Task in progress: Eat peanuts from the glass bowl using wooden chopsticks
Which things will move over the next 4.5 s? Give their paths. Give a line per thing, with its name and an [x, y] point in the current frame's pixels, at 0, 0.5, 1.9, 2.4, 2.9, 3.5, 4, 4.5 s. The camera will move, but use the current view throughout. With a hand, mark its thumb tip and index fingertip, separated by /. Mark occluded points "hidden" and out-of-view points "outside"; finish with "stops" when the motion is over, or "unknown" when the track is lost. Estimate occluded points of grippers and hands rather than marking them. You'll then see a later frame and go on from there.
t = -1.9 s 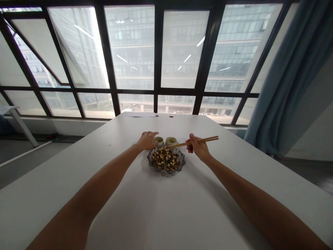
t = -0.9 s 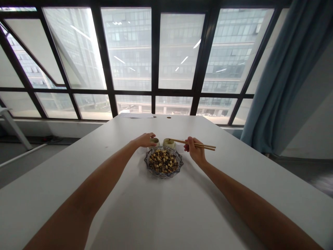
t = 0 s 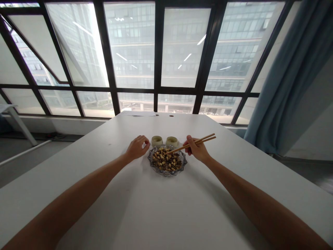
pair of wooden chopsticks: [191, 144] [191, 143] [187, 148] [192, 144] [185, 149] stops
left hand: [149, 143]/[148, 145] [140, 144]/[145, 140] [149, 145]/[141, 152] [155, 153]/[144, 158] stops
right hand: [187, 136]/[184, 147] [187, 135]/[184, 145] [182, 140]/[181, 150] [187, 134]/[185, 146] [180, 141]/[180, 151] stops

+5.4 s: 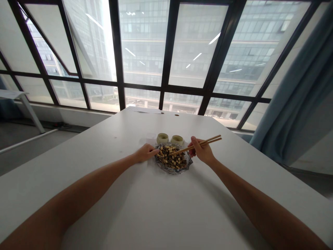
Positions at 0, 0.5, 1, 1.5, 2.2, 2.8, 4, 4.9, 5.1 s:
right hand: [191, 137]/[189, 147] [194, 136]/[190, 147] [194, 136]/[190, 147] [191, 139]/[188, 148] [185, 144]/[185, 153] [195, 138]/[190, 147] [200, 143]/[193, 150] stops

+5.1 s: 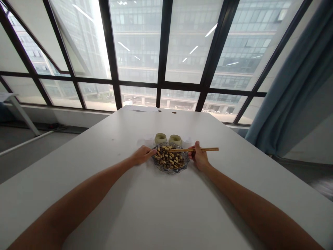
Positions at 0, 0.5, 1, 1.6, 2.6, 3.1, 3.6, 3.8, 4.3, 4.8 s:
pair of wooden chopsticks: [193, 150] [195, 146] [199, 154] [202, 147] [206, 144] [208, 144] [202, 146] [205, 144] [198, 149] [194, 156]
left hand: [156, 150]/[146, 155] [152, 143]/[150, 129] [152, 143]/[155, 131] [162, 139]/[159, 129] [172, 140]/[169, 130] [177, 144]/[180, 131] [177, 144]/[178, 133] [175, 143]/[175, 132] [165, 139]/[164, 138] [155, 146]/[149, 152]
right hand: [197, 141]/[191, 149] [196, 138]/[189, 146] [192, 149]/[190, 154] [201, 139]/[194, 146] [207, 136]/[199, 142] [207, 136]/[200, 142] [194, 140]/[193, 145] [202, 136]/[196, 142] [189, 144]/[186, 152] [184, 151]/[185, 159]

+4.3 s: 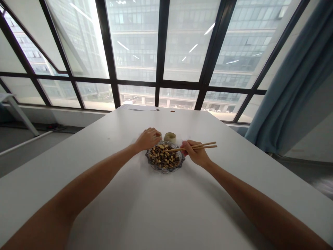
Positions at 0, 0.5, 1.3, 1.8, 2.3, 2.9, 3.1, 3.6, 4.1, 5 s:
pair of wooden chopsticks: [194, 147] [189, 155] [189, 155] [190, 152] [191, 150] [192, 145] [191, 145] [192, 143] [193, 142] [188, 146]
left hand: [161, 138]/[160, 137] [150, 145]/[145, 151] [152, 146]/[144, 153] [153, 147]/[144, 153] [151, 147]/[143, 154] [149, 146]/[144, 151] [149, 145]/[144, 150] [150, 142]/[145, 148] [146, 140]/[144, 147] [150, 140]/[145, 147]
right hand: [184, 142]/[181, 151] [179, 149]/[180, 158] [178, 150]/[181, 159] [180, 147]/[183, 158] [186, 139]/[185, 152] [185, 138]/[186, 146] [183, 139]/[184, 146] [188, 135]/[185, 145] [189, 133]/[186, 143] [182, 139]/[182, 148]

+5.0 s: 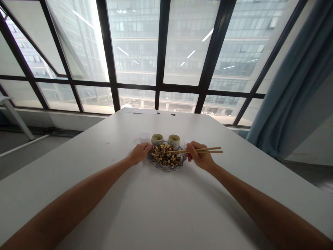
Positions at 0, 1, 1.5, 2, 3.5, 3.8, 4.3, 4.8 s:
pair of wooden chopsticks: [194, 151] [200, 145] [201, 144] [207, 142] [201, 144] [201, 145] [199, 146] [198, 145]
left hand: [152, 145]/[147, 152] [151, 145]/[147, 152] [150, 141]/[149, 142] [179, 141]/[171, 133] [179, 142]/[172, 137] [176, 138]/[171, 137] [158, 145]/[161, 138] [158, 146]/[161, 138]
right hand: [187, 144]/[187, 153] [201, 135]/[195, 144] [203, 134]/[197, 143] [211, 133]/[203, 141] [200, 137]/[195, 143] [196, 139]/[193, 145] stops

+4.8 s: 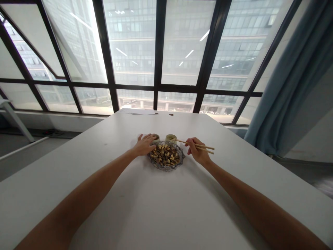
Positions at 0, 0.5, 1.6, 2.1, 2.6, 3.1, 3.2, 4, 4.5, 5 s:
pair of wooden chopsticks: [194, 144] [195, 145] [195, 145] [190, 147] [188, 148] [190, 145] [191, 145] [190, 146] [198, 139] [202, 139]
left hand: [155, 146]/[158, 138] [153, 144]/[154, 138] [145, 144]/[146, 137] [145, 142]/[142, 137] [151, 148]/[147, 147] [150, 149]/[149, 148] [151, 149]/[149, 147] [151, 149]/[151, 145] [166, 140]/[164, 132] [176, 141]/[169, 137]
right hand: [189, 139]/[187, 144] [194, 137]/[188, 143] [192, 138]/[187, 143] [184, 141]/[182, 149] [179, 144]/[180, 152] [184, 139]/[183, 146] [186, 138]/[184, 146] [185, 139]/[183, 146] [196, 131]/[191, 138] [200, 130]/[195, 137]

